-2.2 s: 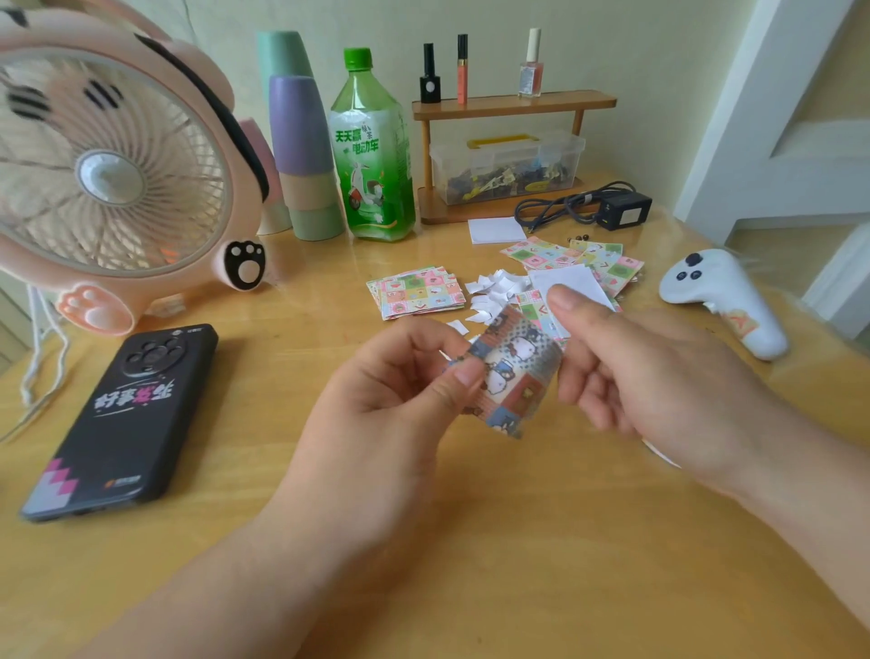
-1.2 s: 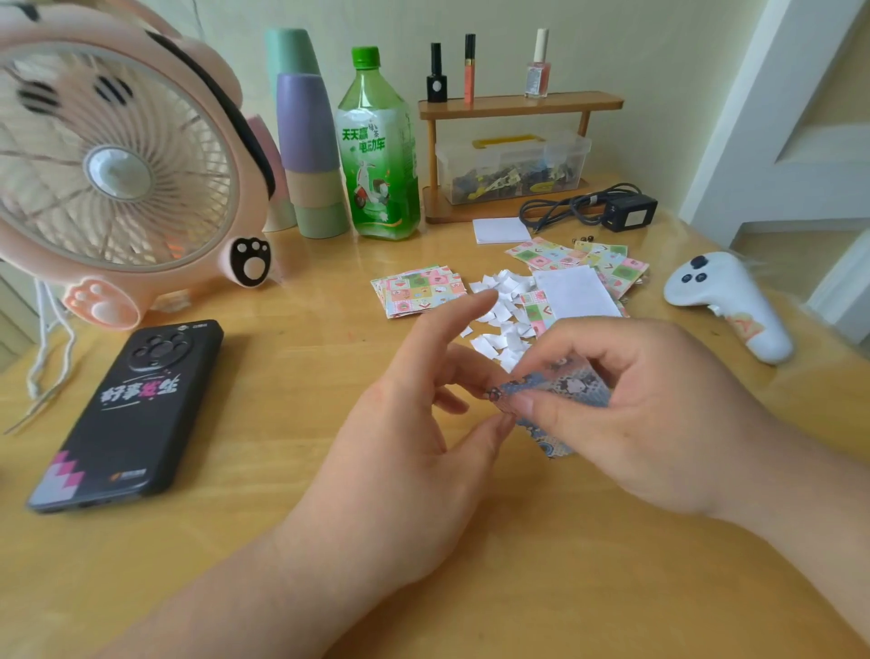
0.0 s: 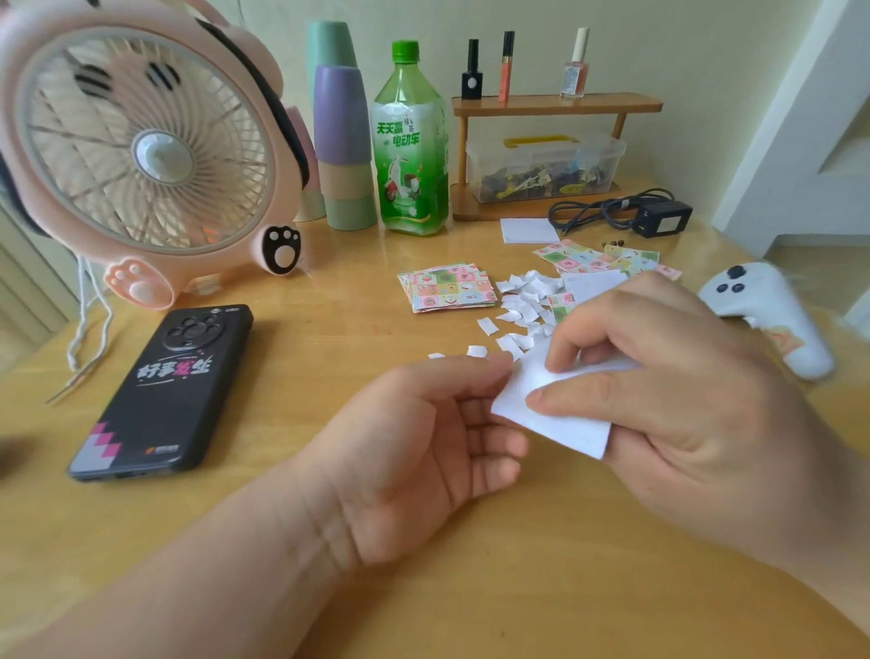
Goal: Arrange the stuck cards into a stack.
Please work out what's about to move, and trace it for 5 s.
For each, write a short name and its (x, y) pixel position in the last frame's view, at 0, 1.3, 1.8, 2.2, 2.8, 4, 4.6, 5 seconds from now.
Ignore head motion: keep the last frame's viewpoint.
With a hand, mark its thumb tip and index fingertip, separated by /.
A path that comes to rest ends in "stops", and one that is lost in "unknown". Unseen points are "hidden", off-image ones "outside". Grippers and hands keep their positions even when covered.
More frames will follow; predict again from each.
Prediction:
patterned card with white back: (564, 397) (542, 462) (560, 488) stops
white double-sided tape roll: (716, 459) (716, 459) (716, 459) (736, 443) (585, 404) (571, 443) (560, 422) (558, 429)
left hand: (519, 374)/(539, 393) (455, 324)/(457, 349) (482, 389)/(511, 378) (485, 377)/(505, 366) (548, 419)/(547, 356) (528, 363)/(520, 328) (529, 342)/(548, 336) (519, 337)/(524, 331)
right hand: (599, 365)/(546, 398) (546, 457)/(575, 454) (699, 338)/(655, 338) (645, 450)/(630, 359) (574, 434)/(537, 313) (551, 369)/(548, 375) (519, 362)/(519, 374) (516, 361)/(511, 384)

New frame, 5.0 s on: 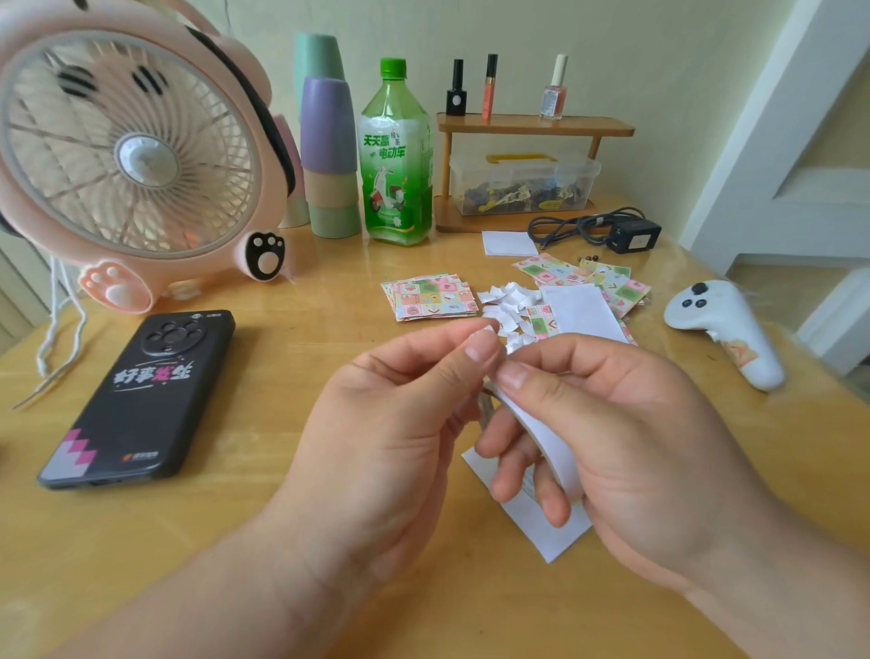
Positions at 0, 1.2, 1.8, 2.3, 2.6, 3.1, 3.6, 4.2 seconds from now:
white double-sided tape roll: (536, 432) (522, 424) (640, 339) (636, 396) (663, 404) stops
small white piece of tape: hidden hidden (467, 352) (474, 357) (490, 377) (510, 384) (536, 372) (535, 379)
left hand: (501, 346)/(504, 341) (496, 358)/(486, 349) (488, 370)/(487, 353) (483, 375)/(489, 362) (496, 381)/(507, 378) (508, 383)/(521, 380) (506, 465)/(567, 371) (503, 453)/(547, 386)
right hand: (497, 369)/(493, 391) (491, 396)/(499, 420) (600, 336)/(613, 276) (584, 388)/(585, 334) (575, 363)/(591, 359) (516, 398)/(510, 422) (528, 377)/(529, 403) (534, 398)/(536, 409)

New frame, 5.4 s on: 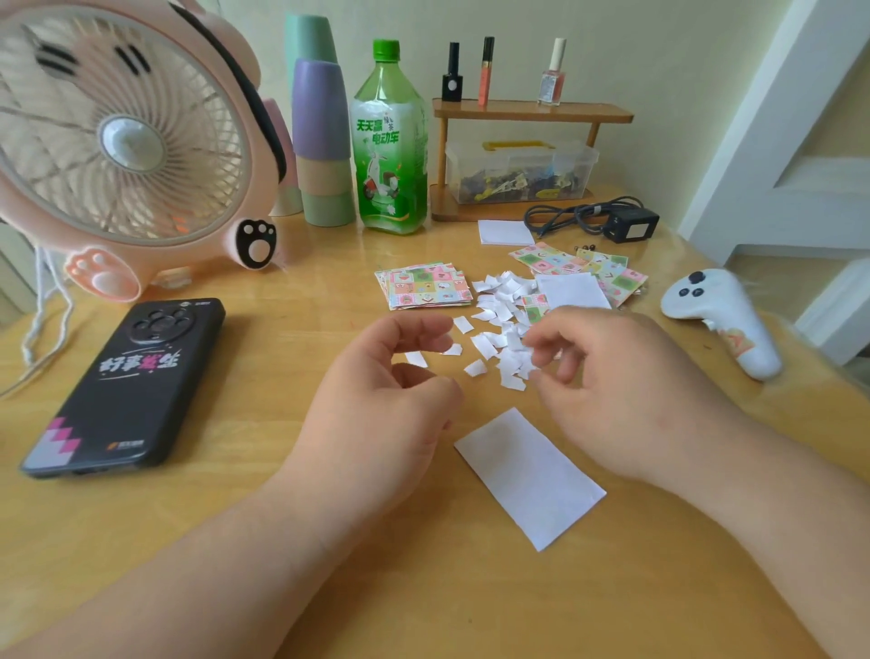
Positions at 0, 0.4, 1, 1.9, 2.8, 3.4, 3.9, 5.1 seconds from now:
patterned card with white back: (529, 477) (526, 476) (528, 470) (502, 371) (540, 366) (563, 374) (565, 363) (560, 369)
left hand: (456, 392)/(459, 328) (474, 408)/(477, 337) (496, 419)/(482, 329) (444, 355)/(396, 287) (488, 399)/(446, 303) (487, 404)/(469, 326) (478, 397)/(492, 333) (489, 396)/(511, 355)
right hand: (534, 370)/(520, 345) (489, 488)/(521, 414) (481, 477)/(497, 364) (502, 414)/(507, 301) (550, 365)/(534, 348) (521, 381)/(542, 388) (533, 370)/(542, 390) (523, 378)/(532, 391)

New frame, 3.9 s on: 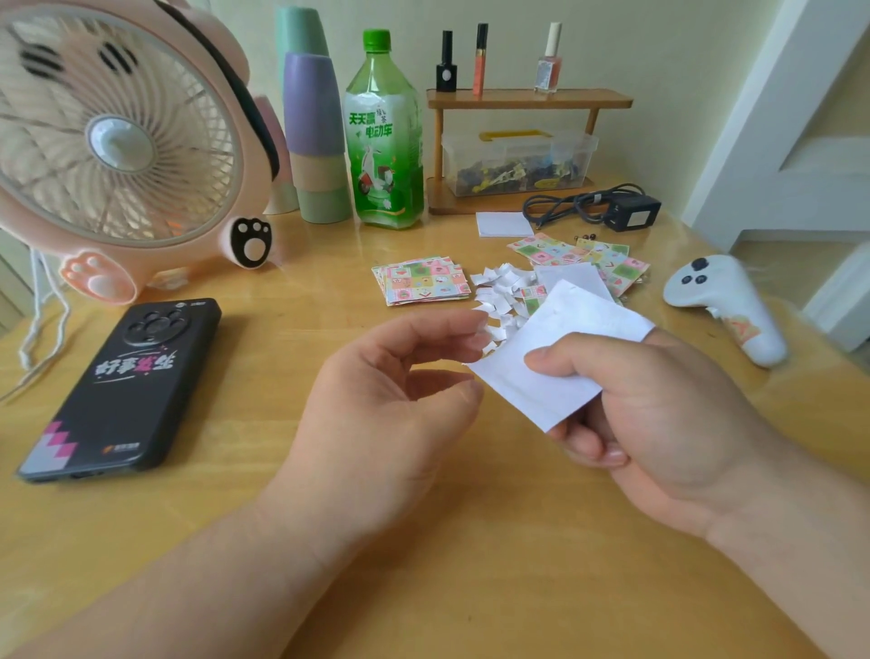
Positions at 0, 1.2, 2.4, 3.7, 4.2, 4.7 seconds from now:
patterned card with white back: (560, 355) (555, 361) (539, 374) hidden hidden hidden
left hand: (474, 392)/(488, 326) (485, 391)/(506, 349) (513, 386)/(497, 393) unknown
right hand: (530, 363)/(538, 383) (520, 371)/(528, 385) (523, 393)/(530, 375) unknown

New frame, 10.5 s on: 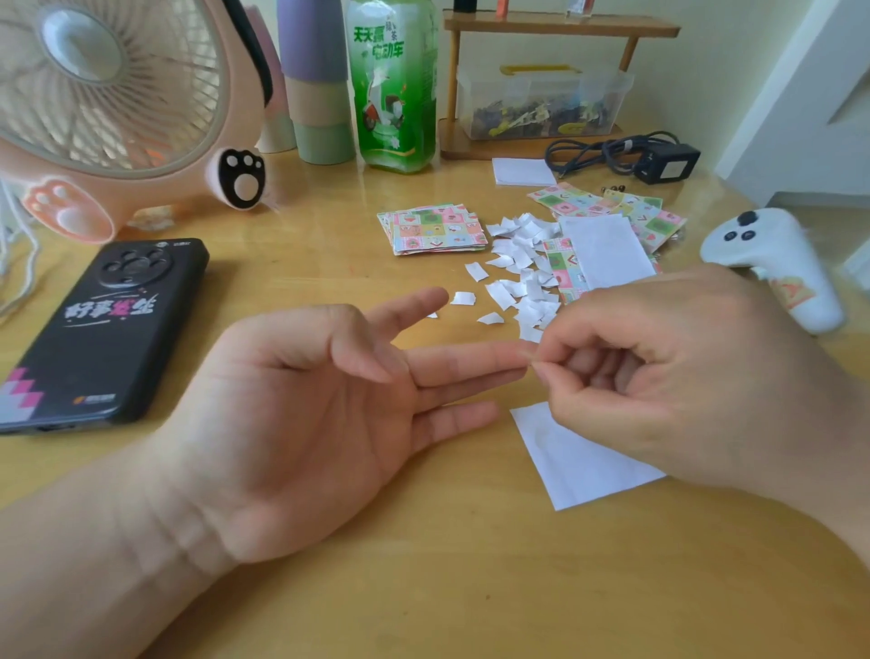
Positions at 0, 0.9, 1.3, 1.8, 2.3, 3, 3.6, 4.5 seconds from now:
white double-sided tape roll: hidden hidden hidden (700, 354) (700, 354) (700, 354) (700, 354) (721, 326)
left hand: (401, 374)/(451, 266) (498, 424)/(492, 351) (495, 440)/(512, 422) (495, 463)/(513, 429) (505, 445)/(503, 435) (507, 458)/(505, 443) (481, 403)/(482, 382) (575, 370)/(564, 347)
right hand: (554, 369)/(550, 377) (544, 402)/(553, 414) (533, 407)/(541, 417) (520, 409)/(535, 419) (521, 412)/(543, 400) (562, 396)/(554, 429) (559, 401)/(531, 408) (670, 355)/(621, 297)

